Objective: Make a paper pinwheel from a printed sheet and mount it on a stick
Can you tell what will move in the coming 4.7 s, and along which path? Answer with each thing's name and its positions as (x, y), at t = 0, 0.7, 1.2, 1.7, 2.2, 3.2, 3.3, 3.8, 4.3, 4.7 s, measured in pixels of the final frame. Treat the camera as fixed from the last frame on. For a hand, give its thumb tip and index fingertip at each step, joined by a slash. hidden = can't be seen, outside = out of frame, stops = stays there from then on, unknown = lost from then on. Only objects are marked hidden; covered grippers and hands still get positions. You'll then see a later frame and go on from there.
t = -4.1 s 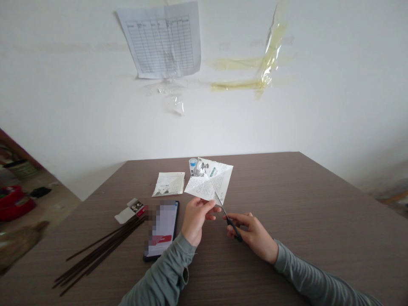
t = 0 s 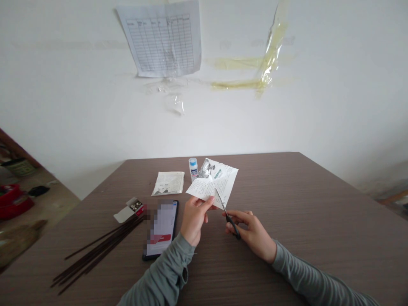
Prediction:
creased printed paper square: (213, 181) (211, 181) (211, 182) (223, 197) (227, 195) (224, 189) (224, 188) (213, 182) (203, 178) (204, 177)
black-handled scissors: (227, 216) (227, 217) (238, 202) (246, 195) (246, 196) (244, 197) (244, 197) (242, 199) (232, 217) (229, 222)
left hand: (219, 197)/(212, 197) (216, 197)/(210, 197) (212, 195)/(210, 196) (221, 202)/(219, 202) (221, 196)/(216, 204) (227, 209)/(224, 208) (226, 208)/(223, 208) (218, 201)/(213, 201) (211, 194)/(204, 198) (212, 195)/(205, 199)
right hand: (222, 222)/(219, 217) (222, 225)/(219, 220) (236, 210)/(232, 202) (243, 200)/(241, 194) (240, 204)/(241, 196) (233, 202)/(238, 196) (232, 202)/(238, 196) (235, 203)/(238, 198) (224, 222)/(225, 220) (223, 228)/(224, 227)

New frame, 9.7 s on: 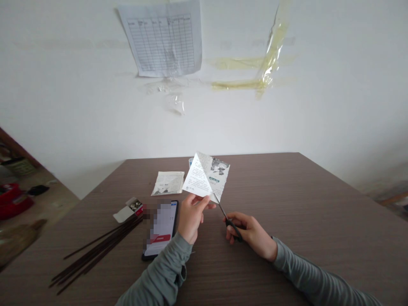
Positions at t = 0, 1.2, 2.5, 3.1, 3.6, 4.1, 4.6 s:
left hand: (211, 196)/(206, 195) (216, 197)/(210, 198) stops

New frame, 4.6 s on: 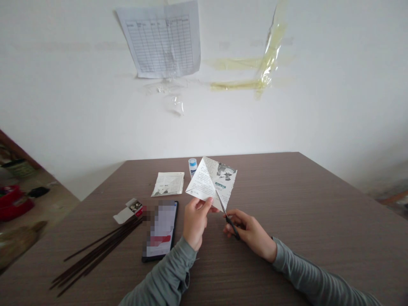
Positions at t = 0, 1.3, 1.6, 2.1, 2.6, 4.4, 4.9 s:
creased printed paper square: (212, 182) (213, 183) (213, 183) (215, 184) (215, 186) hidden (222, 199)
black-handled scissors: (227, 217) (227, 217) (227, 217) (227, 216) (227, 217) (254, 190) (248, 197)
right hand: (219, 228)/(221, 220) (219, 228)/(221, 221) (219, 229)/(222, 220) (220, 228)/(222, 220) (220, 229)/(222, 223) (247, 196)/(249, 189) (242, 202)/(246, 196)

